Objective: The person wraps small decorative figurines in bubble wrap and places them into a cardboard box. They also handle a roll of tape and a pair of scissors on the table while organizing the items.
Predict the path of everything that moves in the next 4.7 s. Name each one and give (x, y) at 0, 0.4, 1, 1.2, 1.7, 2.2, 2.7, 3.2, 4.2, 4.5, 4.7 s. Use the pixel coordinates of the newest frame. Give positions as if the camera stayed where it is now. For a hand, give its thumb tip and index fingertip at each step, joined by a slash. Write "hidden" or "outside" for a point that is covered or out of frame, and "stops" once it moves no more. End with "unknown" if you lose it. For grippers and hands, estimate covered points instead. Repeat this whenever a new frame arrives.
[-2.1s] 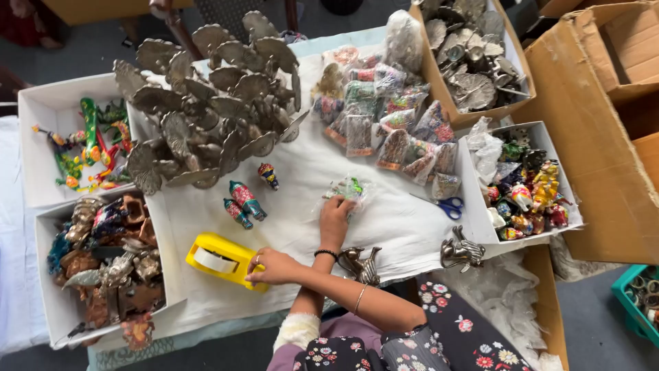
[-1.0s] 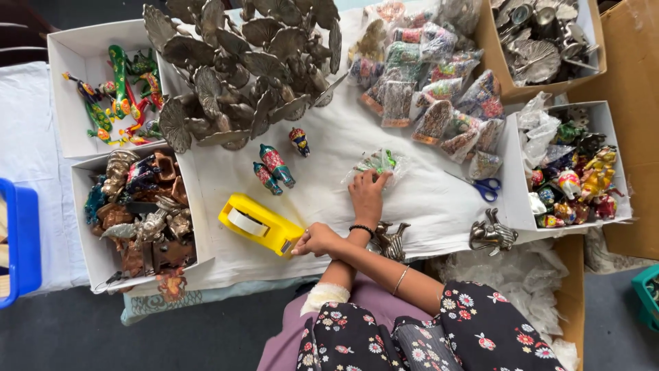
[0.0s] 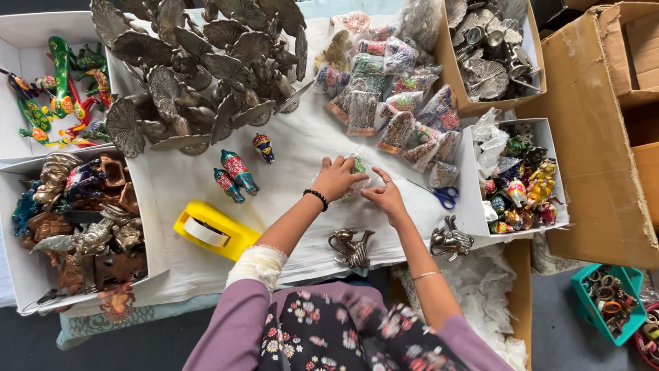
green figurine in bubble wrap: (355, 171) (355, 171) (351, 173) (348, 173) (347, 170) (348, 166) (347, 163) (346, 159) (351, 155) (347, 160) (350, 150)
left hand: (351, 190)/(366, 177) (351, 186)/(363, 172) (342, 214)/(354, 197) (338, 217)/(354, 204) (352, 201)/(354, 190) (361, 207)/(357, 189) (346, 193)/(354, 186) (349, 181)/(354, 170) (337, 177)/(347, 174) (347, 181)/(347, 181) (351, 175)/(355, 166)
right hand: (362, 192)/(373, 168) (360, 187)/(380, 164) (384, 195)/(370, 190) (380, 197)/(369, 196) (366, 197)/(363, 193) (363, 189)/(364, 185) (365, 190)/(362, 181) (357, 184)/(354, 178) (263, 254)/(263, 218) (297, 215)/(294, 211) (366, 182)/(364, 176)

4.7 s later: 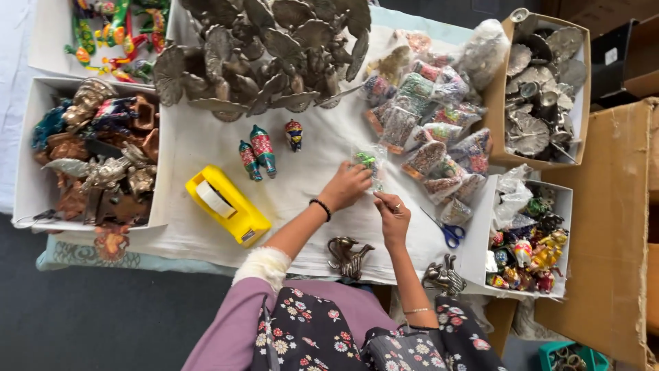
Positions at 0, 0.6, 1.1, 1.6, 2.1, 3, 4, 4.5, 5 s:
green figurine in bubble wrap: (368, 165) (371, 164) (364, 162) (364, 191) (372, 203) (369, 206) (362, 206) (372, 205) (369, 202)
left hand: (361, 189)/(367, 181) (361, 189)/(368, 175) (365, 170)/(340, 143) (371, 195)/(369, 181) (380, 198)/(374, 199) (368, 227)/(375, 201) (360, 212)/(345, 196) (369, 215)/(369, 208) (367, 206)/(361, 192)
right hand: (373, 201)/(373, 194) (369, 184)/(387, 165) (378, 161)/(390, 155) (379, 197)/(379, 182) (381, 203)/(381, 194) (382, 203)/(387, 203) (374, 209)/(373, 196) stops

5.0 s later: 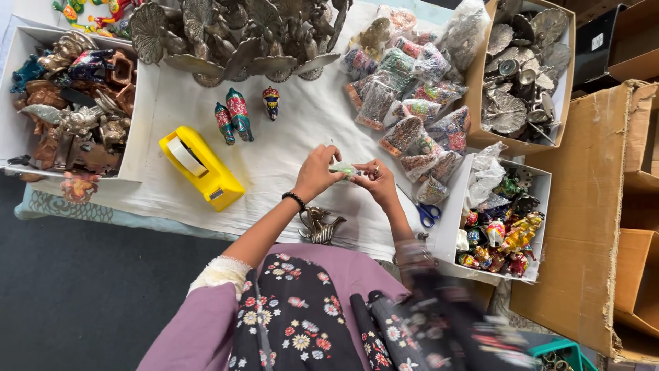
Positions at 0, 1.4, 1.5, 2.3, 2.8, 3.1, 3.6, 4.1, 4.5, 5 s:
left hand: (343, 173)/(336, 159) (340, 173)/(346, 162) (344, 171)/(347, 163) (332, 180)/(335, 172) (333, 176)/(334, 165) (339, 177)/(349, 157) (343, 179)/(350, 174) (338, 182)/(356, 169) (336, 178)/(354, 165) (332, 181)/(347, 172)
right hand: (351, 179)/(353, 164) (351, 171)/(349, 161) (353, 171)/(350, 162) (351, 176)/(349, 172) (351, 178)/(349, 175) (352, 179)/(351, 176) (326, 152)/(319, 143) (220, 178)/(223, 184) (228, 198)/(238, 199) (348, 168)/(346, 164)

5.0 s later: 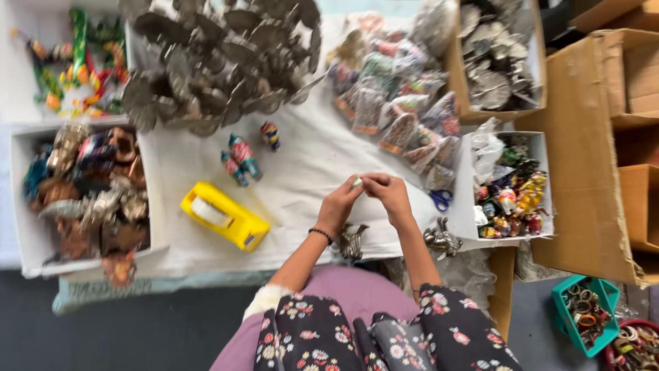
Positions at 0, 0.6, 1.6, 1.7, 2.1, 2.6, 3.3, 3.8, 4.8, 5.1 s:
green figurine in bubble wrap: (357, 183) (367, 182) (349, 180) (349, 179) (348, 186) (344, 191) (338, 185) (338, 186) (352, 189) (344, 189)
white cloth: (486, 153) (486, 153) (486, 153) (486, 153) (486, 153) (486, 153) (497, 154) (506, 182) (368, 185) (351, 180)
left hand: (351, 195)/(364, 184) (359, 195)/(364, 185) (342, 186)/(344, 164) (341, 188)/(343, 168) (361, 189)/(353, 174) (323, 179)/(349, 180) (315, 180)/(344, 182) (315, 180)/(344, 182) (332, 181)/(354, 174) (327, 186)/(348, 173)
right hand: (365, 180)/(362, 177) (370, 183)/(371, 176) (355, 192)/(364, 169) (354, 192)/(364, 169) (393, 168)/(359, 178) (477, 186)/(467, 181) (494, 182)/(494, 176) (527, 195)/(523, 191) (377, 187)/(380, 166) (359, 176)/(357, 165)

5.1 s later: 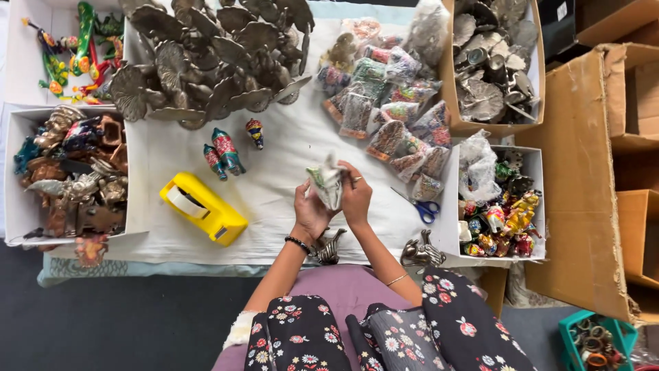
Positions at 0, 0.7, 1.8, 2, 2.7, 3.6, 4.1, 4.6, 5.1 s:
green figurine in bubble wrap: (322, 185) (304, 170) (317, 188) (307, 181) (316, 189) (286, 206) (304, 196) (308, 200) (310, 200)
white cloth: (332, 177) (300, 162) (330, 164) (350, 180) (344, 155) (339, 113) (438, 185) (435, 170) (432, 173)
loose piece of clear bubble wrap: (477, 167) (468, 175) (442, 192) (432, 184) (352, 96) (341, 73) (481, 152) (463, 154) (460, 158)
left hand: (305, 181)/(328, 170) (294, 174)/(325, 165) (294, 173)/(326, 169) (272, 168)/(315, 159) (287, 170)/(327, 169) (254, 197)/(292, 187) (277, 181)/(313, 179) (284, 181)/(319, 184) (286, 181)/(319, 186)
right hand: (337, 174)/(335, 162) (311, 180)/(311, 160) (330, 157)/(324, 163) (376, 176)/(362, 181) (335, 145)/(340, 143) (352, 91)/(343, 73) (450, 182)/(481, 174) (452, 164)/(462, 166) (437, 171)/(450, 171)

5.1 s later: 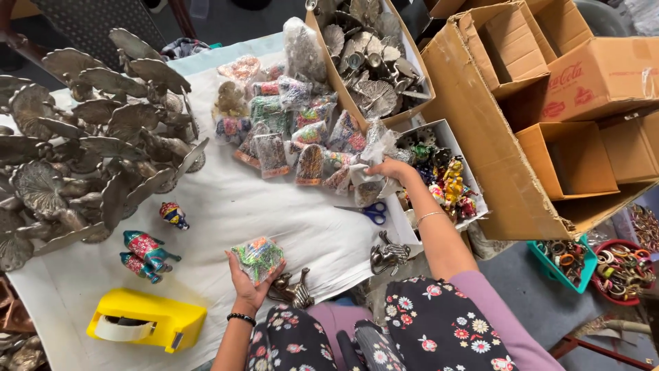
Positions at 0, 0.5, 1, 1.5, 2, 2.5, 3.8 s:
green figurine in bubble wrap: (258, 257) (258, 261) (254, 263) (255, 258) (263, 255) (270, 242) (287, 156)
white cloth: (362, 174) (375, 187) (379, 191) (382, 193) (383, 168) (307, 196) (294, 230)
loose piece of clear bubble wrap: (380, 149) (391, 137) (379, 153) (384, 151) (392, 144) (395, 150) (395, 150)
left hand: (226, 251)/(262, 238) (226, 254)/(263, 239) (225, 255)/(263, 244) (223, 254)/(259, 243) (231, 251)/(268, 238) (239, 234)/(267, 216) (273, 147)/(279, 139)
right hand: (365, 172)/(377, 165) (388, 172)/(399, 148) (382, 182)/(382, 174) (384, 182)/(387, 182) (388, 173)/(390, 157) (315, 218)/(309, 200) (296, 216)/(301, 214)

